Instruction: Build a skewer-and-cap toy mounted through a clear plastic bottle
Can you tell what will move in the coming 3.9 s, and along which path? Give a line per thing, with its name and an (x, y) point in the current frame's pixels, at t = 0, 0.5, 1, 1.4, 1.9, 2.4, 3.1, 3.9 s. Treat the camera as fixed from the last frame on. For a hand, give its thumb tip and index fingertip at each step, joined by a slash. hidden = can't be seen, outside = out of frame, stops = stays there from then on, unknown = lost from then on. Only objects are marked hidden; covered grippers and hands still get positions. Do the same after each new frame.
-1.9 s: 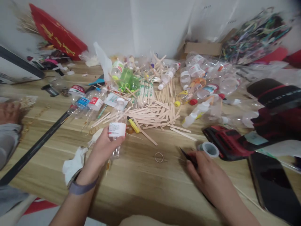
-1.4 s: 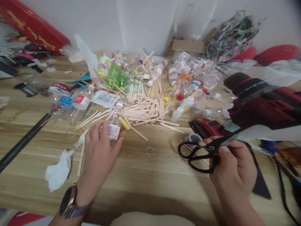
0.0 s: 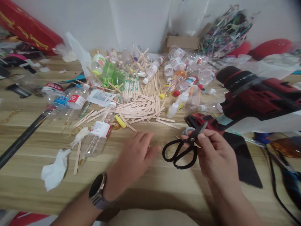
black scissors: (188, 144) (178, 143) (183, 146) (185, 141) (176, 143) (170, 146) (170, 144) (183, 136)
thin tan rubber band: hidden (161, 167) (167, 168) (171, 169) (165, 154) (165, 150) (166, 152) (183, 163)
left hand: (155, 145)/(152, 137) (164, 144)/(163, 156) (169, 144)/(168, 155) (167, 167)/(166, 169) (161, 153)/(158, 163) (163, 146)/(164, 152) (164, 157)/(165, 156) (167, 170)/(164, 179)
right hand: (200, 132)/(199, 133) (183, 142)/(181, 141) (176, 158)/(171, 136) (178, 151)/(174, 133) (168, 154)/(170, 133) (168, 153)/(166, 138) (170, 150)/(168, 137) (182, 152)/(188, 127)

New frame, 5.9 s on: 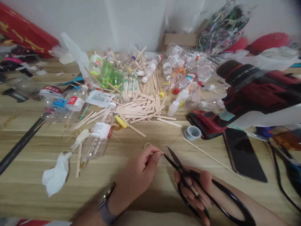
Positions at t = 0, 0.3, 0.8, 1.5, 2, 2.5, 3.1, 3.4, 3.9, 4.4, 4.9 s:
black scissors: (188, 177) (186, 167) (185, 166) (180, 143) (175, 146) stops
white plastic ring: (148, 147) (148, 147) (148, 147) (148, 147) (148, 149) (166, 138) (157, 148) (155, 149) (158, 154) (160, 153) (164, 164)
thin tan rubber band: (163, 153) (166, 157) (164, 156) (176, 175) (188, 194) (156, 142) (159, 148) (160, 149) (160, 155) (158, 154) hidden
left hand: (159, 152)/(161, 157) (160, 158)/(163, 166) (160, 158)/(159, 168) (162, 171)/(164, 180) (172, 194)/(174, 202) (155, 146)/(159, 150) (158, 148)/(159, 152) (158, 149)/(156, 155) (161, 154)/(162, 159) (157, 153)/(155, 160) (163, 157)/(162, 162)
right hand: (201, 172)/(174, 184) (194, 156)/(172, 172) (196, 157)/(172, 175) (180, 148)/(179, 135) (156, 151)/(151, 153) (170, 141)/(169, 144) (160, 154)/(157, 156) (163, 150)/(162, 144) (164, 153)/(162, 158) (166, 154)/(162, 158) (162, 153)/(160, 159)

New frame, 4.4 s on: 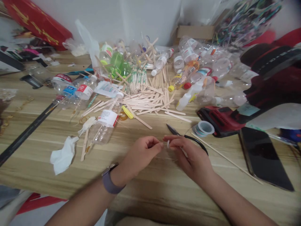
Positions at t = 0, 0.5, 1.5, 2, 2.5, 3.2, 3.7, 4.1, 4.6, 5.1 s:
white plastic ring: (168, 144) (171, 156) (166, 158) (163, 152) (167, 145) (165, 149) (166, 146) (168, 147) hidden hidden
thin tan rubber band: (165, 145) hidden hidden (165, 148) (167, 143) (167, 157) (165, 144) (166, 146) stops
left hand: (165, 144)/(161, 151) (171, 148)/(169, 154) (166, 149)/(165, 155) (164, 146)/(164, 151) (162, 143)/(162, 148) (166, 149)/(166, 155) (160, 154)/(164, 151) (162, 152)/(165, 156) (165, 153)/(165, 156) (161, 149)/(163, 152)
right hand: (175, 146)/(170, 149) (170, 145)/(167, 151) (169, 152)/(166, 156) (169, 150)/(165, 151) (175, 140)/(174, 144) (174, 145)/(167, 146) (176, 145)/(167, 144) (176, 145)/(170, 144) (171, 152)/(163, 147) (170, 157)/(167, 143)

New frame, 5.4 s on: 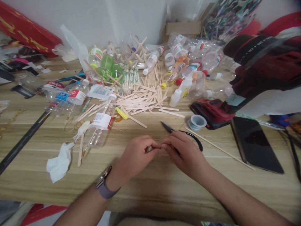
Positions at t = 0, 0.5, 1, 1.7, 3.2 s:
thin tan rubber band: (158, 145) (158, 149) (158, 153) hidden (166, 145)
left hand: (160, 148)/(161, 152) (157, 140)/(160, 147) (154, 141)/(160, 142) (159, 153)/(160, 154) (166, 151)/(159, 154)
right hand: (163, 143)/(163, 150) (161, 149)/(166, 159) (161, 149)/(166, 158) (162, 144)/(165, 152) (167, 135)/(166, 139)

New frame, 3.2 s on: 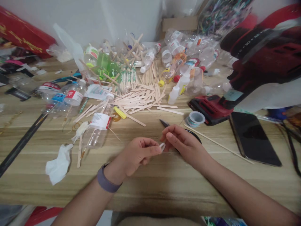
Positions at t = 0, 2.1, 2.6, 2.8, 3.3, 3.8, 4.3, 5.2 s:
white plastic ring: (162, 147) (164, 145) (161, 141) (160, 143) (160, 144) (159, 145) stops
thin tan rubber band: (165, 143) hidden (156, 138) (156, 138) (155, 136) (153, 135) (156, 138) (161, 145)
left hand: (166, 149)/(158, 152) (164, 148)/(160, 151) (159, 138)/(155, 147) (161, 139)/(154, 148) (165, 147)/(166, 150) (160, 140)/(159, 147) (160, 146)/(159, 151) (160, 148)/(160, 153)
right hand: (165, 133)/(165, 136) (170, 148)/(165, 148) (169, 148)/(162, 152) (167, 151)/(161, 156) (165, 144)/(159, 147) (162, 144)/(160, 147) (165, 145)/(162, 149) (166, 146)/(163, 150)

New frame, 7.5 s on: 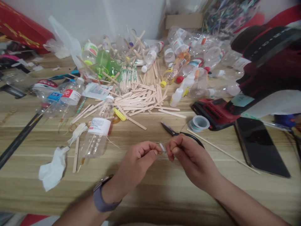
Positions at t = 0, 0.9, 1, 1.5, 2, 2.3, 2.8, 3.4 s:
thin tan rubber band: (165, 152) (166, 153) (166, 153) (166, 147) (166, 149) (166, 151) (165, 151) (158, 152)
left hand: (158, 151)/(162, 154) (159, 150)/(161, 151) (158, 149)/(159, 150) (160, 146)/(158, 150) (158, 149)/(159, 152) (160, 149)/(161, 154) (158, 145)/(157, 150) (160, 145)/(156, 148)
right hand: (173, 146)/(174, 156) (171, 147)/(170, 155) (171, 148)/(171, 154) (173, 142)/(173, 149) (174, 145)/(167, 148) (176, 147)/(178, 154) (171, 145)/(174, 150) (170, 138)/(171, 133)

